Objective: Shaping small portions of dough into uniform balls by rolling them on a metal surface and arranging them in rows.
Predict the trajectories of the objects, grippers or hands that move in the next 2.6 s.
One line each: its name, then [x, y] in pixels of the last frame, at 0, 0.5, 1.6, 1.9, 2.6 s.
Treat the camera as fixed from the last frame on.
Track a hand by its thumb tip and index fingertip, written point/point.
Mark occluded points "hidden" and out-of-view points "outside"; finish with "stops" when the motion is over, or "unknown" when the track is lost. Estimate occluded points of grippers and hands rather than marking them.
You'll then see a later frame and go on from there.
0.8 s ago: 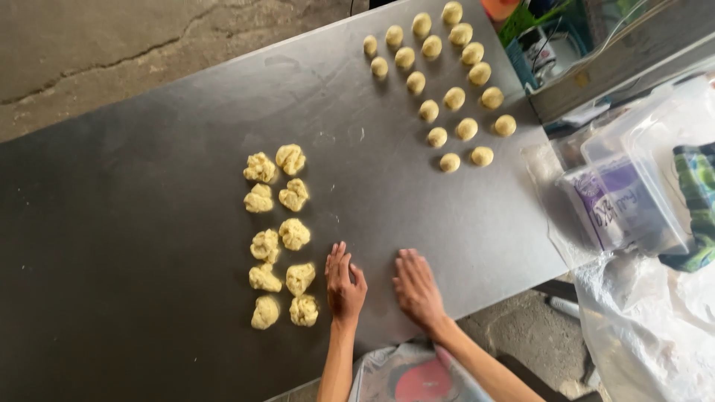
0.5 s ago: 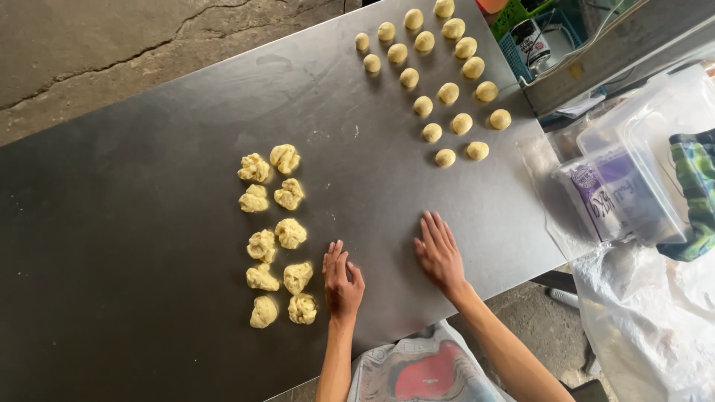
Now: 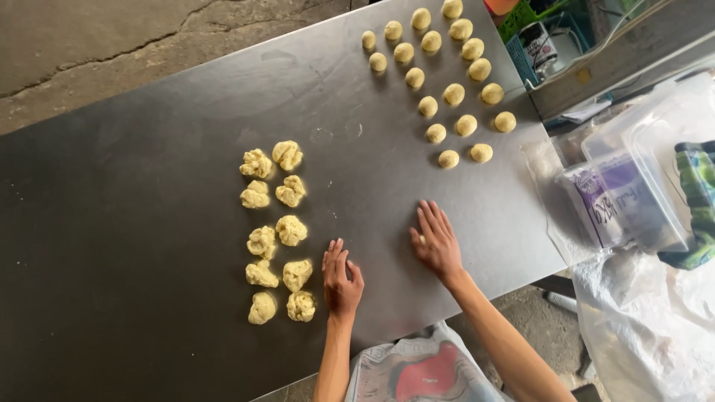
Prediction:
small round dough ball: [423, 239] hidden [420, 250] [415, 245] [405, 233]
right hand: [411, 230]/[419, 210] [409, 229]/[416, 212] [403, 252]/[423, 228] [376, 224]/[393, 201] [421, 199]/[417, 194]

